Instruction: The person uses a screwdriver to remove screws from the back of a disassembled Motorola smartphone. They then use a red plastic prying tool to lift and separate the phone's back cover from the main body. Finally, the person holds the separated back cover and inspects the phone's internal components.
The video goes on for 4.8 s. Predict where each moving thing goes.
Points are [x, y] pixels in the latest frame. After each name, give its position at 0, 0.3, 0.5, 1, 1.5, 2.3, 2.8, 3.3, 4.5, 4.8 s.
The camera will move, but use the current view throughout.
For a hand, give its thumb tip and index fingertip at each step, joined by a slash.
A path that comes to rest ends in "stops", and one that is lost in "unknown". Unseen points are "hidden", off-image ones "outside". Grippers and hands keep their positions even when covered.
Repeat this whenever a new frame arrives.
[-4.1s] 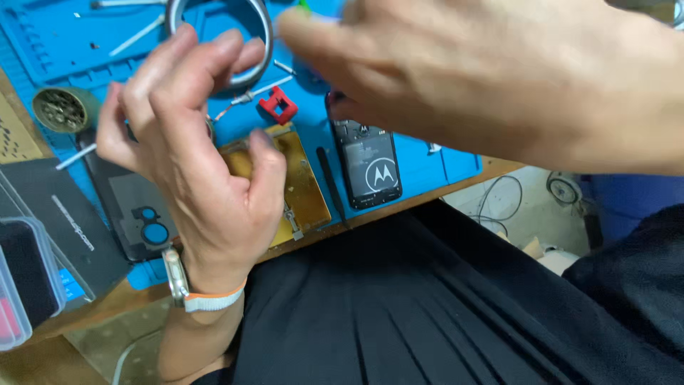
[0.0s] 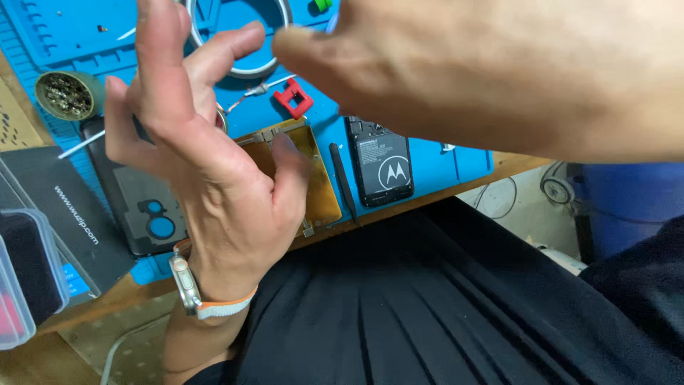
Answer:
red and black screwdriver: hidden [397, 71] [523, 97] [503, 105] [505, 99] [512, 90] [515, 81] [502, 86] [504, 94] [503, 104]
left hand: [278, 151]/[174, 38] [283, 161]/[302, 112] [292, 131]/[321, 125] [327, 128]/[358, 108] [394, 159]/[355, 110] [379, 159]/[368, 114] [296, 106]/[268, 98] [310, 112]/[289, 122] [293, 81]/[292, 104] [290, 111]/[285, 133]

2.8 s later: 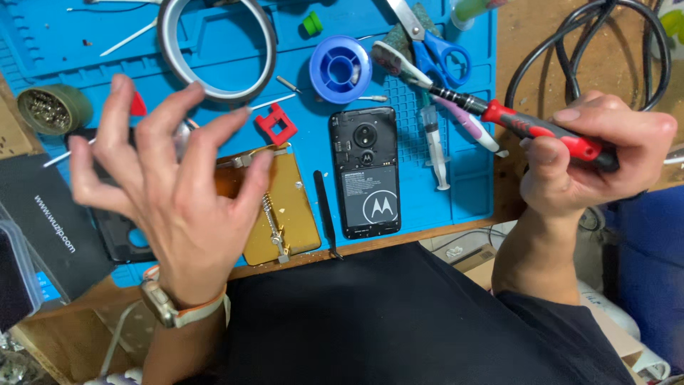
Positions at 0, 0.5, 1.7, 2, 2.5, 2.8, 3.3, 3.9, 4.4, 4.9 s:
red and black screwdriver: [522, 124] [506, 126] [509, 135] [505, 148] stops
red plastic magnetizer block: [276, 125] [276, 125] [276, 125] [276, 125] [276, 125] [276, 125] [300, 125] [299, 125] [300, 124] [315, 200]
left hand: [267, 135]/[241, 122] [286, 138]/[262, 148] [266, 108]/[261, 134] [263, 137]/[256, 160] [272, 112]/[276, 131] [279, 91]/[276, 139] [280, 88]/[270, 127] [285, 128]/[285, 116] [291, 109]/[274, 117] [321, 197]/[299, 180]
right hand: [543, 144]/[577, 118] [528, 146]/[568, 122] [535, 147]/[548, 125] [531, 168]/[539, 138] [535, 159]/[546, 138] [534, 158]/[545, 137] [535, 158]/[554, 137] [539, 160]/[550, 138] [537, 163]/[552, 136] [535, 157]/[542, 139]

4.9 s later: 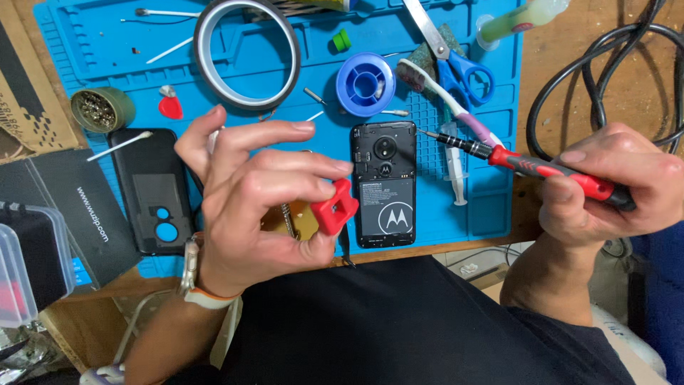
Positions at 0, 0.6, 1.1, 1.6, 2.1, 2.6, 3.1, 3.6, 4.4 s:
red and black screwdriver: [526, 166] [541, 217] [478, 227] [518, 205] [520, 199] [496, 200] [493, 207] [488, 207] [515, 170]
red plastic magnetizer block: [335, 207] [336, 224] [343, 219] [333, 208] [324, 146] [348, 131] stops
left hand: [340, 205]/[321, 188] [337, 221]/[329, 204] [346, 206]/[351, 197] [334, 203]/[330, 188] [321, 140]/[322, 128] [360, 207]/[360, 206] [363, 197]/[350, 206] [358, 199]/[340, 208] [387, 220]/[393, 169]
right hand: [556, 178]/[564, 161] [549, 234]/[574, 213] [490, 250]/[518, 231] [547, 208]/[573, 192] [558, 202]/[583, 179] [527, 204]/[555, 182] [521, 212]/[551, 191] [510, 222]/[544, 199] [513, 186]/[549, 161]

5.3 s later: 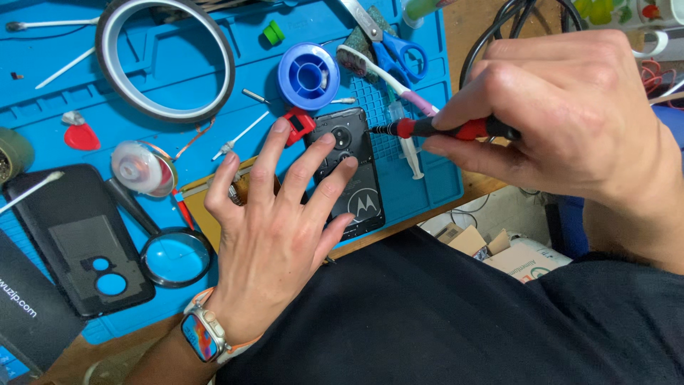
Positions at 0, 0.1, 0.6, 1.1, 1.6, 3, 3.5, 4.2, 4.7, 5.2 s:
red and black screwdriver: [433, 127] [430, 128] [416, 141] [403, 139] [415, 131] [425, 139] [423, 127] [423, 136] [431, 140] [420, 134]
left hand: [348, 215]/[348, 160] [350, 215]/[349, 162] [345, 214]/[348, 162] [343, 222]/[347, 169] [341, 234]/[338, 179] outside [317, 373]/[341, 356] [320, 349]/[342, 329] [331, 317]/[351, 311] [328, 314]/[347, 308]
right hand: [418, 146]/[455, 119] [412, 149]/[453, 117] [410, 171]/[431, 133] [375, 167]/[441, 113] [412, 160]/[481, 106] [452, 153]/[458, 118] [449, 143]/[447, 80] [450, 154]/[433, 100] [426, 162]/[502, 119] [440, 138]/[483, 104]

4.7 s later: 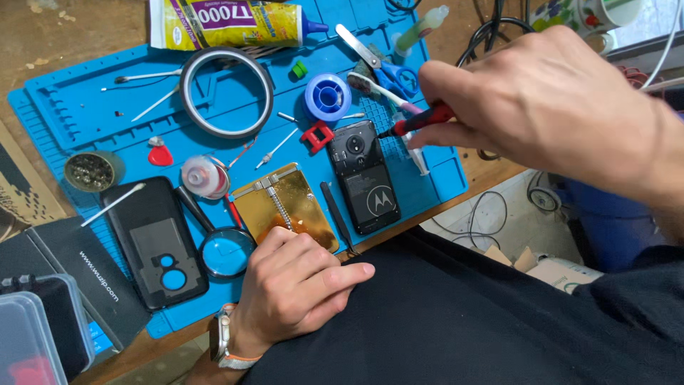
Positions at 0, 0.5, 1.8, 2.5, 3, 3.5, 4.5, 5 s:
red and black screwdriver: [417, 121] [406, 121] [413, 124] [424, 130] [287, 221] [338, 243] stops
black phone back cover: [155, 243] [155, 243] [155, 243] [155, 243] [155, 243] [155, 243] [389, 180] [466, 181]
left hand: [354, 274]/[370, 267] [351, 271]/[367, 265] [352, 265]/[366, 261] [334, 269]/[343, 267] [178, 307]/[183, 284] [203, 314]/[206, 287] [363, 161]/[362, 117] [371, 213]/[368, 116]
right hand: [417, 143]/[469, 100] [426, 125]/[453, 93] [440, 131]/[451, 98] [423, 139]/[469, 103] [345, 218]/[313, 184] [322, 251]/[301, 206] [435, 182]/[427, 187] [483, 190]/[484, 172]

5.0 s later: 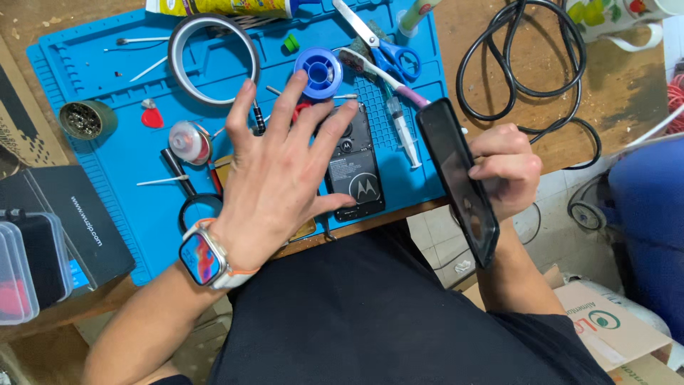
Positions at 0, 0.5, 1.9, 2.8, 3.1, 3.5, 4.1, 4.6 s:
Motorola phone body: [352, 163] [348, 166] [302, 167] [326, 172] [313, 166] [319, 170] [333, 144] [337, 151]
black phone back cover: [460, 182] [445, 186] [349, 161] [336, 166] [324, 160] [329, 164] [340, 141] [343, 148]
left hand: [353, 203]/[349, 99] [357, 195]/[340, 105] [293, 127]/[279, 88] [294, 137]/[296, 133] [275, 127]/[275, 121] [282, 134]/[284, 125] [330, 161]/[304, 150] [330, 166]/[315, 155]
right hand: [469, 193]/[477, 174] [449, 192]/[466, 175] [348, 158]/[340, 111] [342, 178]/[319, 142] [356, 158]/[338, 153] [376, 153]/[351, 150] [362, 152]/[363, 141] [371, 149]/[371, 135]

